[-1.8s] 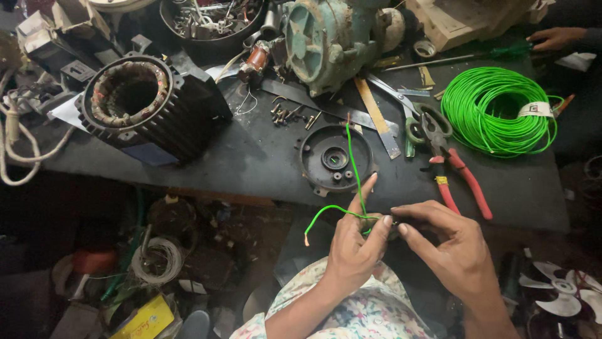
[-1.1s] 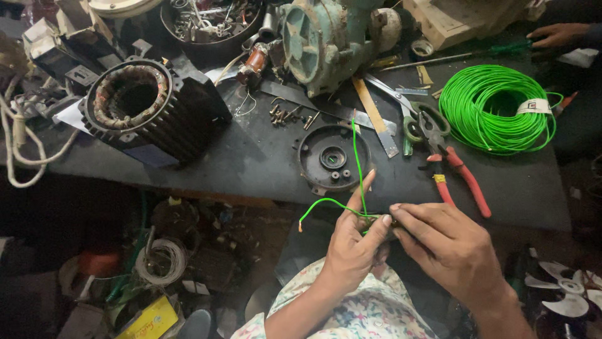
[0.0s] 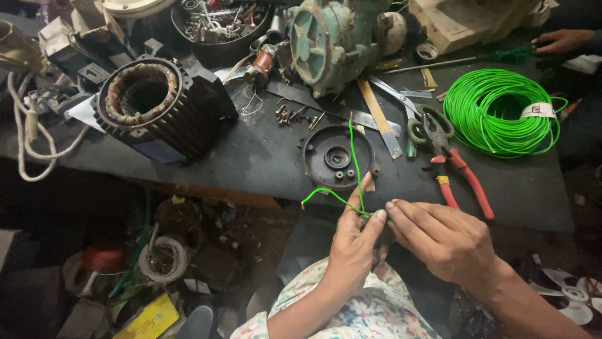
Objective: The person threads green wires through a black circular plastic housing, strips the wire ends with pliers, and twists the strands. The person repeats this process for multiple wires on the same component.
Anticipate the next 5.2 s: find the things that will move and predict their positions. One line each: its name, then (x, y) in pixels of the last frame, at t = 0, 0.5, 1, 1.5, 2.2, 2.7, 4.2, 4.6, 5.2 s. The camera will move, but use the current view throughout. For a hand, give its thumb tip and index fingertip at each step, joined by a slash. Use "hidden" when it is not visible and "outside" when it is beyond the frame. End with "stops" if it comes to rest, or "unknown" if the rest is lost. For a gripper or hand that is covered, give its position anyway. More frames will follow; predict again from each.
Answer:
black plastic switch plate with two green wires: (384, 224) (381, 223) (381, 222) (384, 222) (382, 224) (385, 224) (375, 238) (371, 234) (350, 186)
left hand: (383, 214)/(367, 177) (378, 213)/(363, 177) (378, 214)/(358, 175) (380, 217)/(358, 176) (382, 230)/(365, 175) (390, 220)/(364, 170) (388, 252)/(370, 190) (379, 248)/(371, 197) (357, 207)/(335, 152)
right hand: (393, 224)/(393, 205) (390, 221)/(387, 205) (387, 217)/(387, 202) (396, 217)/(392, 202) (395, 226)/(393, 218) (402, 223)/(391, 213) (399, 243)/(406, 239) (388, 239)/(390, 230) (373, 187)/(368, 172)

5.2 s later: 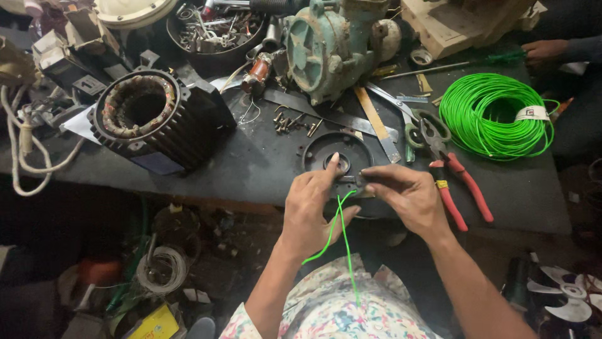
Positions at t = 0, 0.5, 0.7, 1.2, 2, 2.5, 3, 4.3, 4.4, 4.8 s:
black plastic switch plate with two green wires: (349, 187) (345, 183) (342, 182) (341, 181) stops
left hand: (356, 208)/(334, 155) (344, 201)/(329, 154) (343, 198)/(326, 154) (345, 196)/(323, 161) (340, 203)/(317, 166) (330, 199)/(312, 157) (327, 190)/(310, 151) stops
right hand: (371, 188)/(366, 173) (363, 183)/(359, 167) (363, 181)/(358, 168) (363, 178)/(359, 166) (357, 175)/(354, 164) (360, 176)/(357, 168) (359, 180)/(356, 170) stops

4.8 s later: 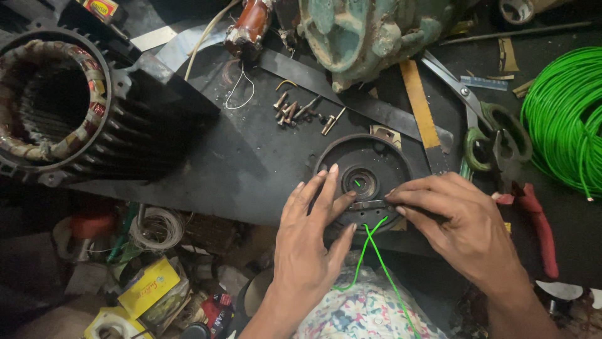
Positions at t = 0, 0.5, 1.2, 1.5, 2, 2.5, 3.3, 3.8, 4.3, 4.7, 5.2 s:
black plastic switch plate with two green wires: (368, 213) (368, 214) (376, 222) (352, 218) (351, 229) (353, 240) (378, 247) (377, 253) (364, 274) (396, 292) (405, 298)
red-handled pliers: hidden hidden hidden hidden (522, 193) (532, 185) (428, 285) (419, 292) (458, 277) (490, 218) (471, 234)
left hand: (353, 226)/(330, 167) (352, 225)/(331, 167) (382, 256)/(362, 183) (318, 207)/(372, 185) (322, 218)/(374, 198) (327, 228)/(377, 208) (353, 243)/(397, 216) (351, 251)/(400, 221) (349, 241)/(405, 249) (392, 264)/(431, 257) (400, 262)/(422, 286)
right hand: (403, 213)/(396, 195) (400, 212)/(396, 195) (412, 207)/(399, 188) (499, 218)/(507, 183) (504, 241)/(534, 204) (551, 220)/(556, 214) outside/(450, 289) outside/(437, 297) outside/(476, 278) (436, 288)/(445, 242) (435, 311)/(435, 255)

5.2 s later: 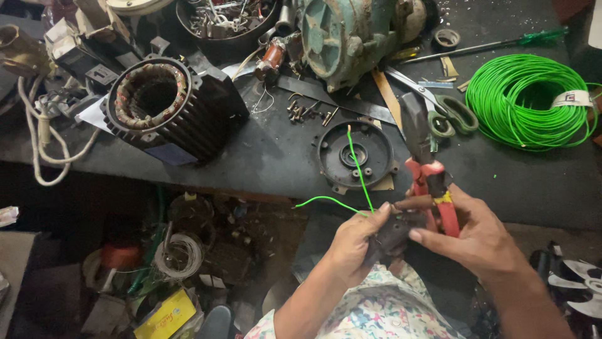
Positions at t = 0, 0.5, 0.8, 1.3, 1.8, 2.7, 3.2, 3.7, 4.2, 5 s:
black plastic switch plate with two green wires: (391, 234) (395, 235) (391, 236) (396, 223) (395, 226) (342, 216) (348, 223) (351, 231) (360, 226) (366, 225)
red-handled pliers: (427, 171) (434, 177) (429, 184) (450, 185) (435, 198) (433, 247) (415, 272) (420, 279) (421, 277) (505, 170)
left hand: (382, 204)/(404, 224) (373, 200)/(409, 230) (364, 195)/(410, 220) (382, 234)/(402, 202) (381, 233)/(396, 202) (326, 219)/(375, 198) (334, 228)/(385, 206) (336, 242)/(389, 210) (348, 239)/(389, 204) (357, 236)/(388, 190)
right hand: (415, 238)/(408, 196) (418, 238)/(407, 209) (413, 243)/(400, 209) (417, 236)/(414, 203) (409, 242)/(407, 208) (463, 301)/(448, 289) (485, 330)/(439, 305) (485, 329)/(444, 307) (476, 319)/(444, 297) (513, 221)/(516, 184)

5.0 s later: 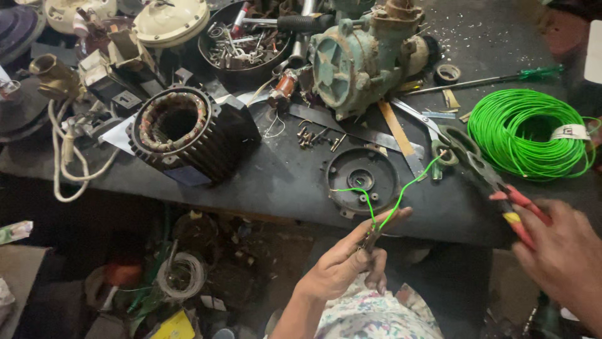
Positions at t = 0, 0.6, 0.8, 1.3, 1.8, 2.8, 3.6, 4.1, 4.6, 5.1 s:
black plastic switch plate with two green wires: (371, 241) (417, 258) (419, 258) (423, 258) (417, 250) (404, 245) (390, 246) stops
red-handled pliers: (504, 194) (472, 177) stops
left hand: (362, 252)/(392, 209) (405, 277)/(405, 213) (409, 277)/(408, 213) (412, 277)/(407, 212) (408, 270)/(403, 209) (393, 247)/(400, 221) (385, 247)/(380, 208) (380, 246)/(385, 211) (385, 243)/(404, 226) (386, 245)/(402, 224)
right hand: (514, 244)/(516, 208) (403, 260)/(403, 246) (406, 258)/(409, 244) (409, 264)/(414, 248) (405, 254)/(404, 240) (418, 247)/(410, 229) (397, 248)/(398, 233) (402, 264)/(402, 226) (396, 261)/(392, 229) (400, 257)/(396, 232)

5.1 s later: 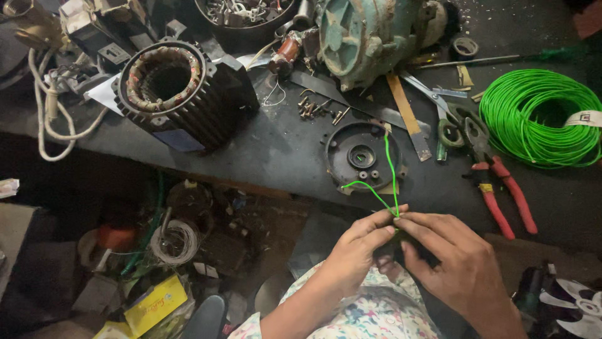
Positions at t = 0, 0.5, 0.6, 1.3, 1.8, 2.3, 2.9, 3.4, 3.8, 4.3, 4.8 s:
black plastic switch plate with two green wires: (395, 235) (396, 235) (395, 234) (399, 236) (401, 238) (399, 237) (405, 236) (407, 238) (401, 236) (376, 219) (369, 227)
left hand: (390, 232)/(407, 211) (391, 233)/(408, 211) (390, 231)/(408, 209) (395, 233)/(403, 201) (395, 246)/(394, 191) (391, 247)/(389, 183) (399, 242)/(386, 181) (390, 234)/(377, 180) (385, 227)/(405, 222) (353, 215)/(378, 203) (348, 216)/(376, 216)
right hand: (405, 245)/(403, 219) (405, 238)/(401, 219) (405, 237)/(401, 219) (416, 241)/(407, 225) (418, 247)/(411, 230) (422, 249)/(407, 227) (409, 239)/(408, 226) (424, 255)/(424, 228) (415, 246)/(417, 220) (395, 234)/(387, 229) (366, 228)/(358, 221)

